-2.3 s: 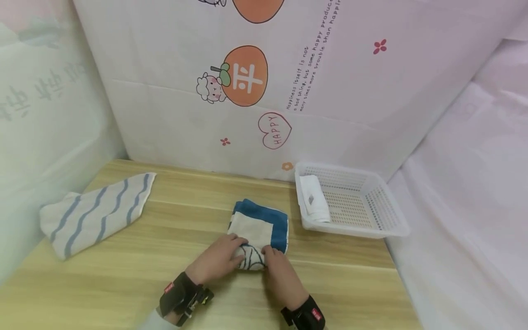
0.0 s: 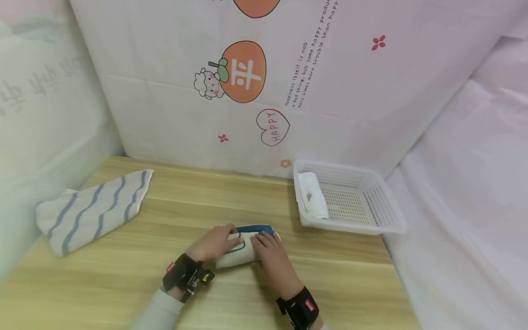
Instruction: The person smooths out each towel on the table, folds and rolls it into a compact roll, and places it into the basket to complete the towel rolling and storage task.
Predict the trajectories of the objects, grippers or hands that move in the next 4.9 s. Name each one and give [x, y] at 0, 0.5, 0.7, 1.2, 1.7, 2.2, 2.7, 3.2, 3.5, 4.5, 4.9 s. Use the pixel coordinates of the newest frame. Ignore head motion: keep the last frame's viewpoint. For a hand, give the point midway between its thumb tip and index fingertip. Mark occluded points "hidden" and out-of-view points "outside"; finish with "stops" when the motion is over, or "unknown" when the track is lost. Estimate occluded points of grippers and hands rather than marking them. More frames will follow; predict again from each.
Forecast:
blue and cream lettered towel: [245, 246] [237, 240] [238, 245] [241, 243] [241, 240] [295, 203] [358, 187] [344, 184] [334, 191] stops
left hand: [246, 238] [239, 236] [238, 236] [243, 235] [245, 243] [287, 200] [323, 202] [318, 223] [318, 224] [206, 193] [124, 224]
right hand: [256, 251] [249, 236] [251, 238] [250, 244] [252, 241] [301, 217] [360, 191] [351, 191] [340, 199] [310, 168] [262, 212]

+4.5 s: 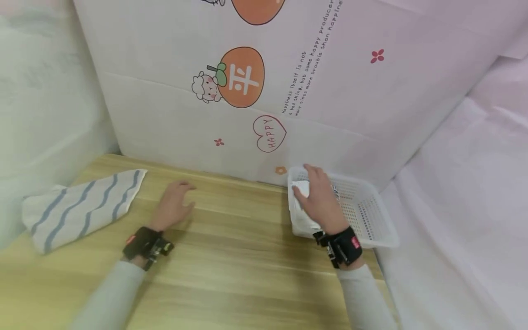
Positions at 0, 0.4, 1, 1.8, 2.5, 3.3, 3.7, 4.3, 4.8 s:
blue wavy-striped towel: [82, 207] [83, 203] [158, 213] [216, 222] [240, 229] [240, 233] [231, 229] [230, 232] [222, 230]
left hand: [200, 196] [115, 223] [178, 236] [239, 238] [247, 233] [225, 217] [196, 203] [166, 198] [152, 196]
right hand: [304, 176] [253, 219] [233, 231] [239, 243] [248, 234] [253, 236] [270, 224] [284, 224] [288, 235]

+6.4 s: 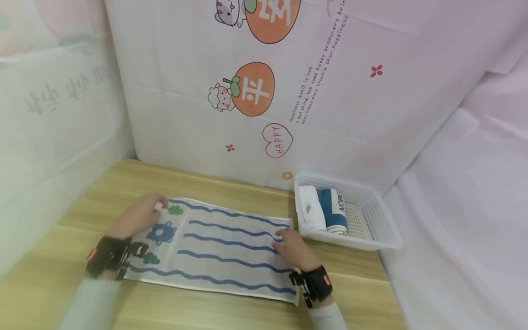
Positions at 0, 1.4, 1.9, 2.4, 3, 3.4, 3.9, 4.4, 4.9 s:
blue wavy-striped towel: [219, 249] [219, 245] [219, 245] [219, 245] [224, 246] [219, 245] [215, 247] [223, 226] [222, 226]
left hand: [169, 211] [188, 215] [189, 210] [185, 208] [179, 198] [177, 200] [172, 190] [172, 176] [164, 214]
right hand: [280, 240] [284, 258] [283, 246] [283, 225] [279, 219] [277, 234] [287, 237] [299, 207] [295, 234]

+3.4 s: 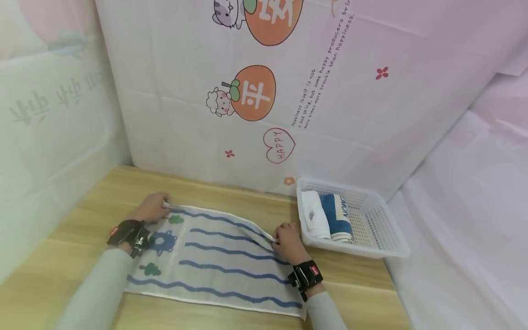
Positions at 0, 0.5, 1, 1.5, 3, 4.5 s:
blue wavy-striped towel: [219, 257] [215, 260] [224, 239] [223, 237] [217, 247] [219, 248]
left hand: [175, 208] [170, 198] [169, 184] [161, 224] [140, 254] [172, 233]
right hand: [279, 242] [291, 246] [303, 215] [299, 243] [302, 247] [276, 258]

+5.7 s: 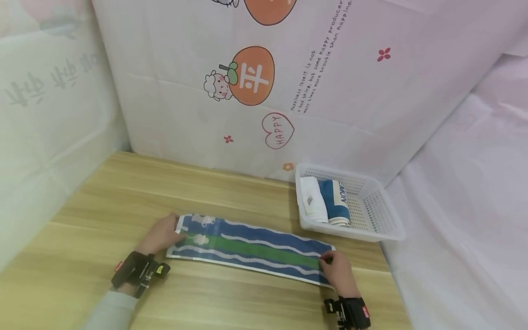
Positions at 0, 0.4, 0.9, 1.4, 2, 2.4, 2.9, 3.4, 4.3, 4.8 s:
blue wavy-striped towel: [253, 249] [256, 250] [260, 252] [253, 250] [238, 247] [235, 238] [225, 231] [218, 236] [235, 222] [235, 228]
left hand: [187, 229] [189, 234] [205, 212] [247, 206] [255, 218] [239, 214] [219, 203] [196, 217] [213, 218] [222, 217]
right hand: [326, 260] [337, 264] [343, 254] [306, 223] [253, 217] [235, 225] [244, 227] [244, 234] [255, 231] [254, 244]

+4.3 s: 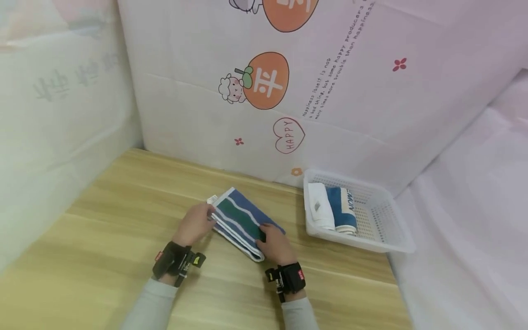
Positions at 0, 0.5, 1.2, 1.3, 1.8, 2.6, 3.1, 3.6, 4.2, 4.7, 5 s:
blue wavy-striped towel: [243, 224] [242, 229] [244, 240] [244, 241] [244, 239] [244, 240] [252, 232] [251, 228] [253, 227] [249, 221] [250, 220]
left hand: [221, 219] [230, 218] [237, 214] [239, 213] [239, 208] [245, 222] [256, 231] [247, 252] [246, 252] [251, 245] [253, 244]
right hand: [262, 233] [261, 246] [267, 233] [272, 225] [272, 217] [258, 227] [262, 238] [248, 270] [253, 256] [259, 252] [260, 248]

